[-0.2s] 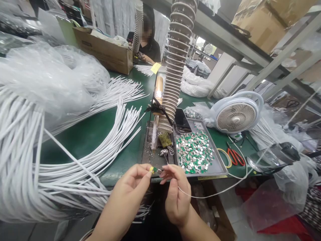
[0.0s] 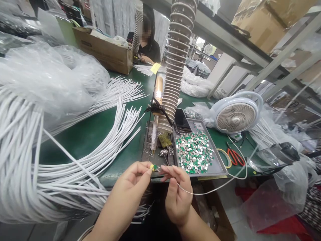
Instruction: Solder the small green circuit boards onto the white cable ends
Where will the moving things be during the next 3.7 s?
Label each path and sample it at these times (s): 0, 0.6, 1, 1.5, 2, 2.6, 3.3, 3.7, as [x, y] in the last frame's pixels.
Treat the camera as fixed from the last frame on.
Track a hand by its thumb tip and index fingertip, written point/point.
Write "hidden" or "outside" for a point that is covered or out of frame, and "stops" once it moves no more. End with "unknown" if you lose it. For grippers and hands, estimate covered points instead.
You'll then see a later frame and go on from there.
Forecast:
small green circuit board: [156, 167] [156, 164] [155, 161] [156, 159] [155, 158] [155, 160] [155, 158] [154, 161]
thin silver solder wire: [196, 194] [194, 185] [192, 181] [192, 178] stops
left hand: [155, 168]/[149, 178] [156, 165]/[148, 174] [156, 161]/[147, 172] [157, 159]/[147, 169] [156, 159]/[147, 169] [155, 161]/[146, 172] [155, 159]/[147, 168] [155, 162]/[147, 172]
right hand: [172, 181]/[171, 167] [166, 178]/[158, 174] [165, 174]/[157, 170] [165, 171]/[157, 168] [164, 171]/[157, 167] [162, 172]/[155, 168] [163, 170]/[155, 166] [163, 173]/[155, 169]

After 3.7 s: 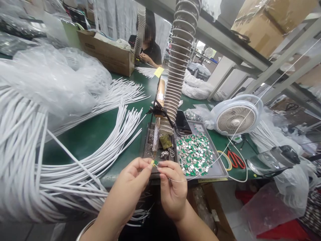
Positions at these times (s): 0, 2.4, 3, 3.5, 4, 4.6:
small green circuit board: [156, 162] [161, 203] [162, 202] [159, 203] [158, 207] [159, 203]
thin silver solder wire: [193, 179] hidden [198, 185] [197, 195] [198, 201] [194, 197]
left hand: [157, 163]/[148, 174] [165, 203]/[156, 207] [161, 205]/[158, 211] [159, 201]/[157, 209] [160, 204]/[156, 215] [160, 199]/[156, 211]

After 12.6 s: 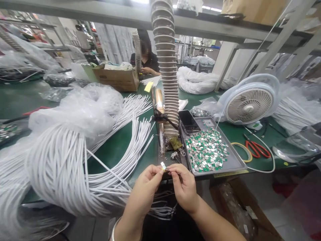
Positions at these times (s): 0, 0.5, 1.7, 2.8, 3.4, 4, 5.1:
small green circuit board: [164, 166] [163, 173] [163, 162] [164, 160] [164, 159] [164, 160] [171, 170]
thin silver solder wire: [199, 168] [206, 175] [199, 165] [198, 165] [199, 166] [198, 167] [204, 169]
left hand: [168, 169]/[160, 177] [166, 172]/[159, 181] [166, 165]/[160, 171] [166, 161]/[160, 168] [167, 161]/[161, 168] [167, 163]/[160, 169] [171, 174]/[174, 180]
right hand: [174, 173]/[167, 173] [180, 180]/[173, 183] [176, 168]/[168, 168] [175, 168]/[168, 166] [175, 168]/[168, 166] [174, 168]/[167, 167] [173, 171]/[171, 176]

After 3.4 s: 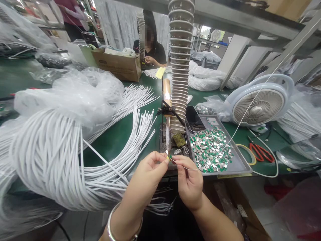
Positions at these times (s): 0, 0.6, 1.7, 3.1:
small green circuit board: [169, 155] [168, 156] [175, 168] [189, 199]
thin silver solder wire: [206, 167] [206, 168] [210, 169] [221, 192]
left hand: [172, 158]/[165, 165] [171, 160]/[164, 166] [174, 172]/[177, 178] [181, 204]/[187, 208]
right hand: [180, 166]/[173, 164] [179, 166]/[172, 164] [177, 169]/[174, 174] [191, 190]/[183, 191]

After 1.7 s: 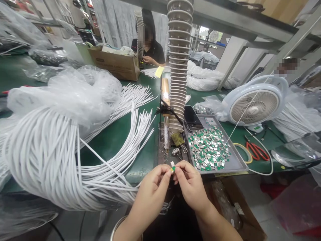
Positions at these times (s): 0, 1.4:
small green circuit board: [173, 167] [187, 197]
thin silver solder wire: [208, 167] [218, 190]
left hand: [172, 170]/[175, 176] [179, 202]/[185, 206]
right hand: [175, 167]/[172, 173] [189, 189]/[181, 189]

